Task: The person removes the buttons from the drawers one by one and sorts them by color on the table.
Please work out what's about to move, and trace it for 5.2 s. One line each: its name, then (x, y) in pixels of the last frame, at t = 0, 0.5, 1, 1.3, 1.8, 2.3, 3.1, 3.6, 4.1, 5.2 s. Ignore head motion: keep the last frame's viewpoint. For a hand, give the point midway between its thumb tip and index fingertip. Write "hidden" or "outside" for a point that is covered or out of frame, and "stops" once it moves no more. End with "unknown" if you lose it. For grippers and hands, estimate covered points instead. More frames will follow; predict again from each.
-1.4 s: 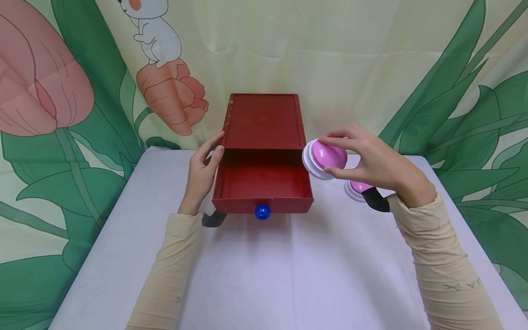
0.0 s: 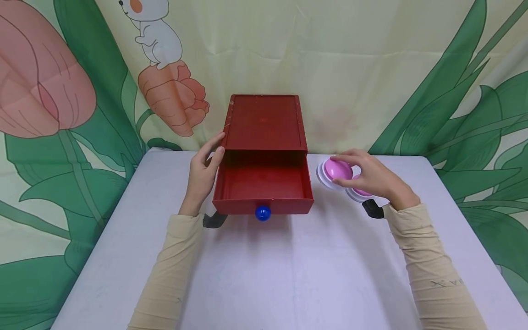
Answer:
pink button with white base: (335, 172) (336, 178) (336, 183) (336, 184) (335, 186) stops
right hand: (338, 171) (339, 176) (338, 181) (338, 183) (337, 185) (334, 186) (333, 185) (333, 179) (330, 177) (325, 184)

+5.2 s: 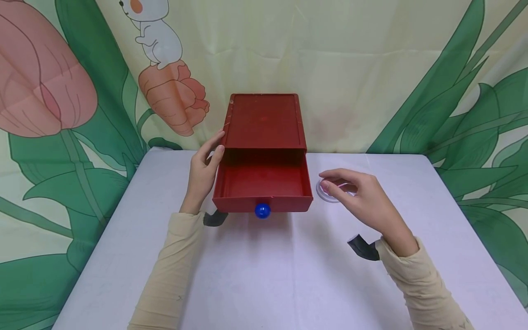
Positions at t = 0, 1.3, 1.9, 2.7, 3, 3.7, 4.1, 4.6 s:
right hand: (324, 183) (311, 202) (293, 210) (273, 214) (269, 215) (261, 216) (261, 213) (260, 209)

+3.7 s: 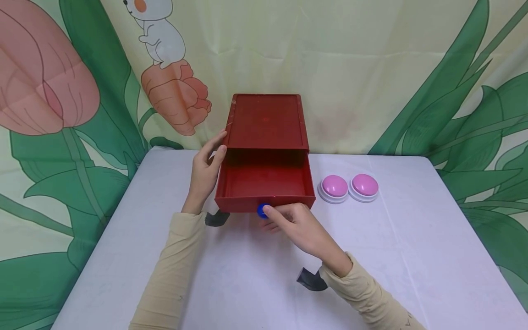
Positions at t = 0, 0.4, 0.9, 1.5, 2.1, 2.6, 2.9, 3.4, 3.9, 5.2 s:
red drawer with blue knob: (265, 185) (265, 183) (264, 180) (264, 177) (265, 174) (264, 173) (265, 170) (265, 169) (265, 167) (265, 161)
right hand: (262, 216) (262, 214) (262, 209) (262, 202) (262, 196) (261, 192) (261, 188) (262, 184) (262, 179) (262, 169)

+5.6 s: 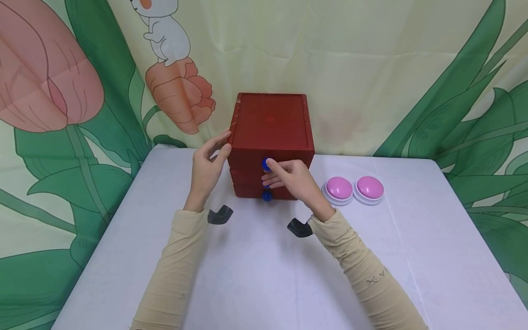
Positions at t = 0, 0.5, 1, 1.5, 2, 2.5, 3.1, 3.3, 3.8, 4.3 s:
right hand: (266, 168) (268, 168) (276, 175) (277, 181) (271, 186) (268, 185) (268, 188) (268, 190) (269, 193) (269, 197)

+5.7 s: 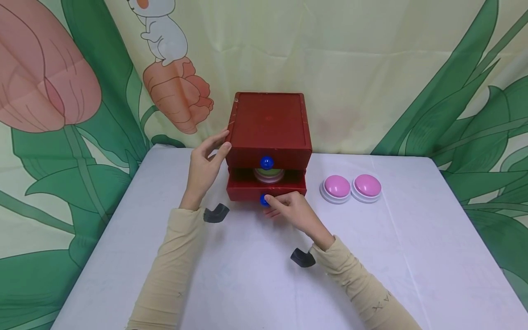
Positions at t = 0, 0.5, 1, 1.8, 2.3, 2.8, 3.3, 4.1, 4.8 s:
red drawer with blue knob: (266, 187) (267, 188) (266, 190) (267, 192) (267, 194) (268, 196) (267, 196) (266, 198) (266, 201)
right hand: (266, 205) (267, 208) (267, 210) (267, 216) (267, 221) (267, 223) (266, 226) (264, 230) (265, 237)

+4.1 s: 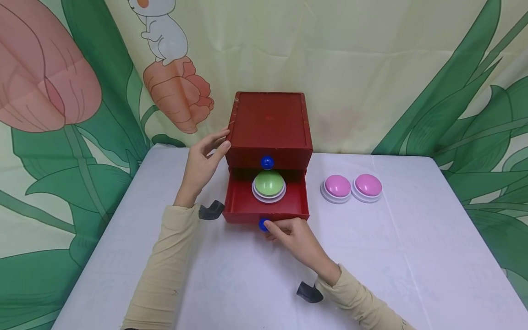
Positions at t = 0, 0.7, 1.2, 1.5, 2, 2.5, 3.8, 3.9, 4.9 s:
right hand: (265, 230) (265, 237) (266, 240) (268, 239) (276, 233) (281, 227) (281, 196) (280, 196) (270, 193)

